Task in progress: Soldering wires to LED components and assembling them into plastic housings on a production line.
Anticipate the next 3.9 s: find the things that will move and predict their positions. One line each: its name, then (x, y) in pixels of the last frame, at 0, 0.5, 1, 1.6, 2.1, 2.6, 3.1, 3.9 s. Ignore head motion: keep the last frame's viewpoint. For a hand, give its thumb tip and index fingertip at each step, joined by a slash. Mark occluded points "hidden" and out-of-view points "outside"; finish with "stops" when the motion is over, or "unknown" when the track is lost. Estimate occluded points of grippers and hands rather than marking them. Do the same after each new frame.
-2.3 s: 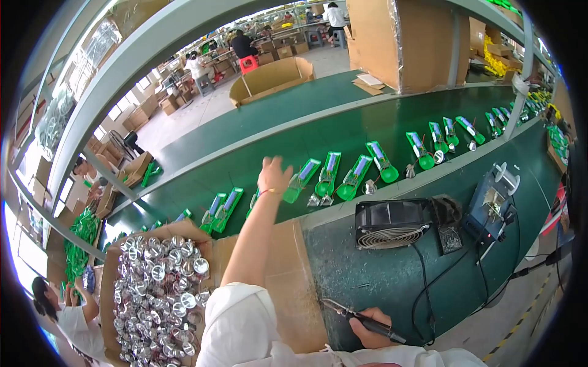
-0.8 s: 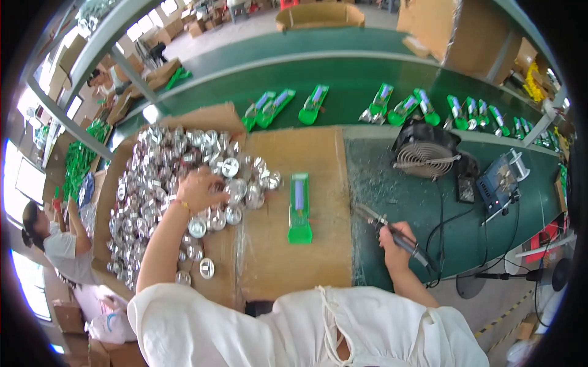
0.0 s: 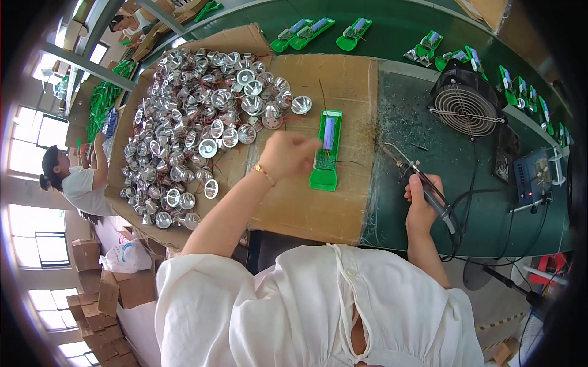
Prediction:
soldering iron with solder feed tube: (428, 190) (427, 189) (390, 210) (383, 201) (383, 202) (390, 207) (388, 206) (404, 205)
silver LED reflector with wires: (301, 105) (300, 103) (306, 141) (314, 199) (314, 198) (315, 197) hidden hidden
left hand: (322, 150)/(314, 156) (285, 104)/(286, 104) (312, 181)/(310, 185) (319, 167)/(316, 172) unknown
right hand: (414, 175)/(417, 176) (413, 172)/(415, 174) (375, 203)/(383, 200) (366, 192)/(374, 192) (364, 189)/(372, 191) (375, 194)/(382, 194) (371, 194)/(380, 195) (390, 193)/(397, 192)

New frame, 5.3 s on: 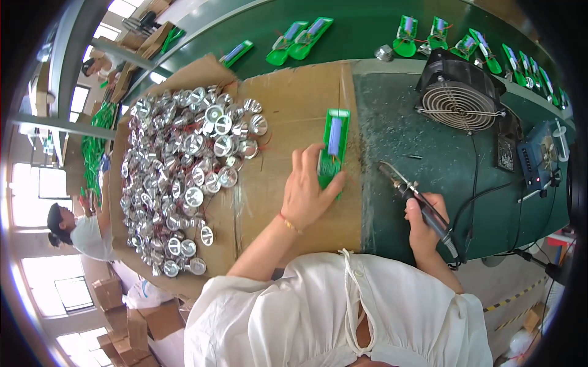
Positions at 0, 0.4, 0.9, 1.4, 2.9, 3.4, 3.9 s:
soldering iron with solder feed tube: (424, 209) (429, 211) (398, 232) (394, 232) (394, 225) (399, 227) (426, 220)
green plastic housing with battery: (334, 147) (329, 176) stops
left hand: (336, 173)/(321, 143) (266, 141)/(263, 139) (318, 195)/(316, 192) (324, 195)/(322, 193) (320, 187)/(316, 192) (320, 189)/(316, 192) (310, 194)/(311, 198)
right hand: (411, 200)/(416, 198) (413, 196)/(419, 194) (378, 222)/(387, 219) (374, 220)/(381, 218) (371, 212)/(379, 212) (380, 212)/(386, 212) (414, 204)/(418, 202)

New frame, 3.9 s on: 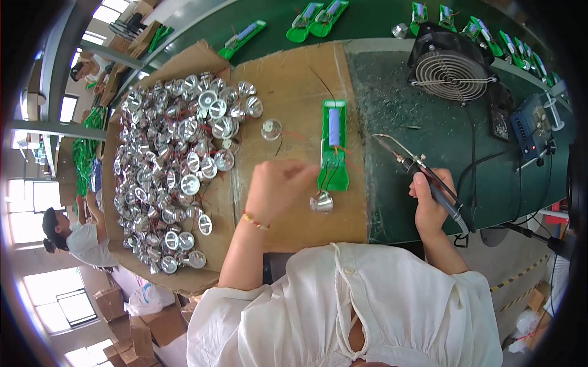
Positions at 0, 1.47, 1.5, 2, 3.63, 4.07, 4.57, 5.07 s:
soldering iron with solder feed tube: (432, 188) (428, 182) (428, 182) (411, 195) (414, 180) (413, 184) (410, 183) (396, 174)
green plastic housing with battery: (334, 146) (391, 24) stops
silver LED reflector with wires: (322, 202) (376, 35) stops
silver LED reflector with wires: (271, 129) hidden hidden hidden hidden (302, 178) (299, 181) (305, 183)
left hand: (312, 169)/(313, 174) (280, 135)/(282, 137) (279, 134)/(281, 136) (313, 168)/(308, 170) (323, 146)/(316, 155) (319, 143)/(314, 152) (311, 158)/(309, 153) (322, 149)/(314, 155)
right hand: (419, 172)/(422, 171) (409, 163)/(414, 164) (409, 163)/(415, 164) (390, 188)/(397, 175) (391, 164)/(398, 163) (395, 167)/(399, 168) (390, 171)/(397, 169) (372, 160)/(378, 162)

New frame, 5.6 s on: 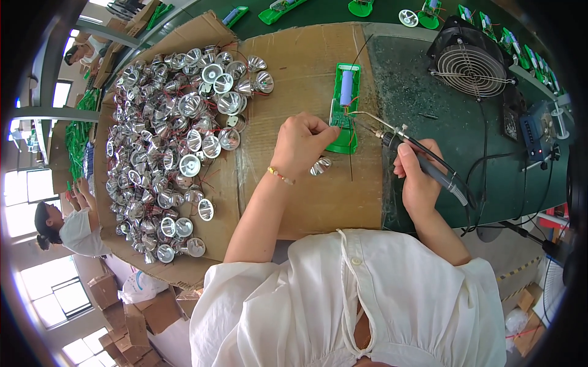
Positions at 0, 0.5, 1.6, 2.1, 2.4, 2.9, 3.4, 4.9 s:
soldering iron with solder feed tube: (426, 164) (440, 162) (434, 158) (436, 156) (438, 160) (418, 170) (417, 169) (427, 170)
green plastic housing with battery: (345, 108) (347, 105) outside stops
green plastic housing with battery: (361, 6) (361, 6) (341, 95) (342, 109) stops
silver LED reflector with wires: (325, 162) (330, 159) (332, 7) stops
right hand: (403, 144)/(406, 146) (425, 144)/(429, 146) (419, 145)/(425, 147) (420, 140)/(423, 143) (420, 140)/(425, 143) (395, 155)/(403, 154) (395, 154)/(402, 152) (408, 153)/(414, 153)

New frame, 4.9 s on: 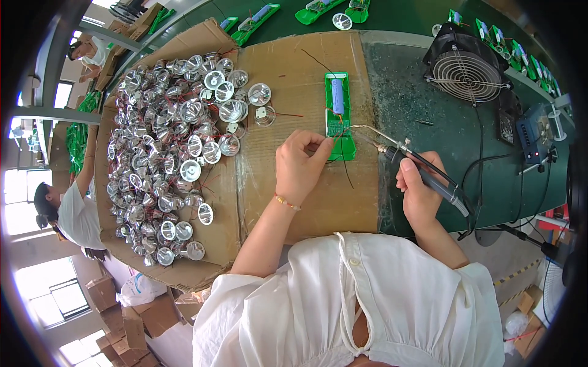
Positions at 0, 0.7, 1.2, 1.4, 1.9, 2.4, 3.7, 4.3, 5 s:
soldering iron with solder feed tube: (423, 175) (430, 175) (424, 171) (415, 169) (411, 168) (427, 174) (427, 177) (430, 179) (444, 175)
green plastic housing with battery: (339, 117) (339, 117) (339, 117) (339, 117) (339, 117) (342, 114) (428, 6) (441, 17) (441, 17)
green plastic housing with battery: (318, 9) (318, 9) (318, 9) (318, 9) (318, 9) (318, 9) (318, 9) (360, 9) (344, 121)
silver LED reflector with wires: hidden hidden (318, 174) (319, 172) (320, 172) (320, 172) (406, 16) (422, 25) (422, 25)
left hand: (328, 141)/(323, 144) (328, 150)/(323, 149) (329, 141)/(322, 146) (330, 142)/(323, 147) (331, 142)/(324, 147) (331, 139)/(324, 145) (393, 10)/(389, 14) (347, 36)/(343, 15) (283, 115)/(282, 107)
right hand: (404, 159)/(409, 159) (413, 158)/(417, 160) (403, 155)/(408, 156) (392, 155)/(399, 156) (388, 154)/(395, 154) (406, 156)/(411, 156) (410, 158)/(414, 152) (411, 164)/(417, 159) (435, 163)/(438, 161)

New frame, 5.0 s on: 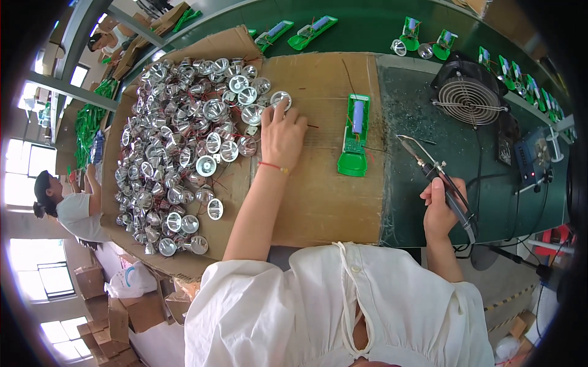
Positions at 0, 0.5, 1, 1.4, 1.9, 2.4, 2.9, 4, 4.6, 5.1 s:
soldering iron with solder feed tube: (445, 190) (437, 198) (421, 194) (424, 192) (420, 189) (419, 184) (417, 187) (418, 186) (421, 187) (439, 190)
left hand: (303, 123)/(303, 116) (337, 156)/(332, 162) (345, 156)/(339, 163) (345, 155)/(338, 163) (345, 155)/(339, 162) (343, 154)/(338, 160) (344, 153)/(339, 159) (342, 151)/(337, 158) (342, 151)/(336, 158) (341, 149)/(334, 152)
right hand: (437, 178)/(440, 177) (423, 183)/(428, 182) (401, 179)/(406, 180) (406, 177)/(410, 178) (403, 174)/(406, 175) (399, 169)/(403, 172) (399, 172)/(403, 175) (400, 171)/(403, 174) (403, 171)/(406, 173) (427, 174)/(430, 176)

